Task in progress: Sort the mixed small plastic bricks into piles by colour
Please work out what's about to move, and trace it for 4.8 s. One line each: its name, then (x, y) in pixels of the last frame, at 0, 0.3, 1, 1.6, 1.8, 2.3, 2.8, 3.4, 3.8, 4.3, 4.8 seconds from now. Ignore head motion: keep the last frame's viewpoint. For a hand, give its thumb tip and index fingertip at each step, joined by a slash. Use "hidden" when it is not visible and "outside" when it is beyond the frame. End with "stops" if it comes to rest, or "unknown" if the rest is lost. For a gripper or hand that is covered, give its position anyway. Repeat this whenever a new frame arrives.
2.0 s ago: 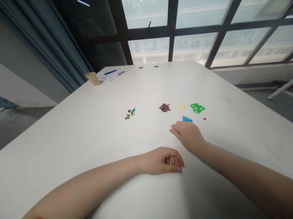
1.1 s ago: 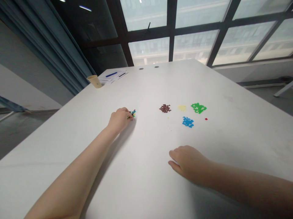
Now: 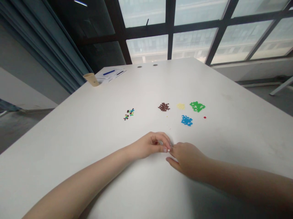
small white brick: (168, 150) (165, 137) (169, 144) (173, 131) (169, 135) (168, 140) (173, 128) (170, 127) hidden hidden hidden
left hand: (169, 150)/(171, 151) (165, 137)/(166, 137) (170, 144)/(170, 146) (173, 146)/(171, 148) (171, 143)/(169, 145) (170, 143)/(170, 144) (174, 153)/(173, 154) (178, 163)/(178, 163) (124, 109)/(128, 107) (127, 112)/(127, 112) (128, 112)/(128, 113)
right hand: (169, 158)/(172, 156) (169, 150)/(173, 152) (173, 143)/(171, 144) (176, 132)/(174, 134) (174, 135)/(169, 134) (171, 140)/(168, 141) (175, 128)/(173, 130) (174, 128)/(171, 130) (171, 144)/(172, 149) unknown

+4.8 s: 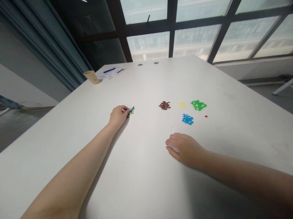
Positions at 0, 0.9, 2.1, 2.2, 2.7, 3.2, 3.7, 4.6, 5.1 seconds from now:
wide brown brick: (128, 111) (168, 135) (172, 130) (171, 128) (173, 113) (166, 110) (167, 108) hidden hidden
long pale yellow brick: hidden hidden hidden hidden hidden hidden hidden (158, 119) (167, 134)
left hand: (129, 110)/(128, 111) (165, 136)/(159, 131) (169, 142)/(162, 141) (170, 152)/(163, 151) (169, 160)/(164, 158) (168, 161)/(163, 160) (129, 108)/(132, 107) (155, 119)/(155, 117) (166, 135)/(163, 134)
right hand: (169, 147)/(172, 150) (170, 142)/(171, 147) (176, 133)/(173, 131) (176, 132)/(174, 130) (175, 114)/(173, 114) (168, 109)/(169, 110) (169, 142)/(174, 148) (169, 149)/(175, 155) (169, 149)/(174, 154)

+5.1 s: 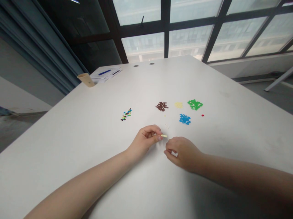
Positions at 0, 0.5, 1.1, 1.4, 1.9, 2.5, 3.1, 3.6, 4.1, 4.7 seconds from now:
long pale yellow brick: (164, 136) (167, 141) (173, 131) (180, 114) (182, 108) hidden hidden hidden hidden hidden
small blue brick: hidden hidden hidden hidden hidden hidden hidden (125, 109) (163, 133) (164, 136)
left hand: (163, 137)/(161, 137) (165, 142)/(163, 142) (174, 168)/(168, 165) (172, 166)/(165, 163) (172, 167)/(165, 164) (136, 114)/(138, 114) (124, 112)/(125, 112) (127, 110)/(128, 107) (164, 136)/(163, 133) (164, 139)/(164, 136)
right hand: (167, 151)/(172, 156) (172, 144)/(171, 140) (178, 133)/(177, 133) (183, 115)/(182, 116) (186, 108)/(185, 109) (180, 115)/(182, 119) (170, 150)/(172, 155) (169, 151)/(172, 155) (168, 152)/(171, 155) (169, 144)/(170, 143)

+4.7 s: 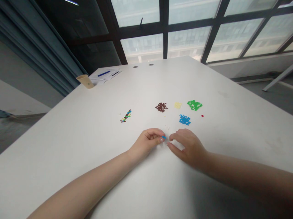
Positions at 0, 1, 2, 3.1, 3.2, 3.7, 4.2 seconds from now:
small blue brick: (164, 137) (173, 133) (191, 120) hidden hidden hidden hidden
small white brick: hidden hidden hidden hidden hidden (165, 139) (169, 144)
left hand: (165, 140)/(164, 137) (171, 161)/(175, 157) (171, 165)/(177, 161) (121, 115)/(121, 115) (121, 114)/(121, 115) (165, 139)/(162, 133) (169, 146)/(169, 144)
right hand: (169, 145)/(170, 144) (178, 134)/(178, 135) (195, 120)/(195, 123) (180, 147)/(184, 150) (179, 147)/(184, 149) (177, 148)/(183, 150) (175, 146)/(179, 149)

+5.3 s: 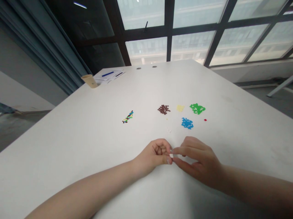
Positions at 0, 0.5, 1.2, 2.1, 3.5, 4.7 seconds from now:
small white brick: (171, 155) (177, 146) (172, 131) hidden hidden hidden
left hand: (173, 162)/(168, 153) (181, 182)/(177, 175) (180, 182)/(180, 180) (129, 114)/(128, 113) (171, 145)/(170, 144) (171, 146)/(169, 145)
right hand: (175, 158)/(173, 156) (179, 147)/(178, 147) (175, 132)/(174, 133) (174, 139)/(172, 141) (173, 141)/(171, 142) (173, 144)/(172, 144)

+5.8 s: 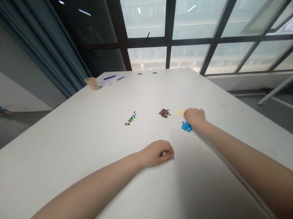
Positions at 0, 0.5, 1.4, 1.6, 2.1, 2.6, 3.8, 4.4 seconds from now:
thin brown brick: (135, 112) (135, 112) (129, 114) (135, 116) (159, 125) (170, 142) (177, 147) (177, 143)
left hand: (173, 157)/(175, 159) (162, 138)/(164, 140) (126, 117)/(130, 115) (125, 117)/(129, 118) (156, 122)/(156, 124) (169, 140)/(166, 138) (175, 147)/(171, 149) (177, 167)/(174, 170)
right hand: (186, 115)/(185, 116) (186, 114)/(185, 117) (176, 150)/(174, 150) (176, 150)/(174, 150) (176, 150)/(174, 152) (175, 151)/(173, 154) (182, 149)/(180, 149) (182, 144)/(180, 144)

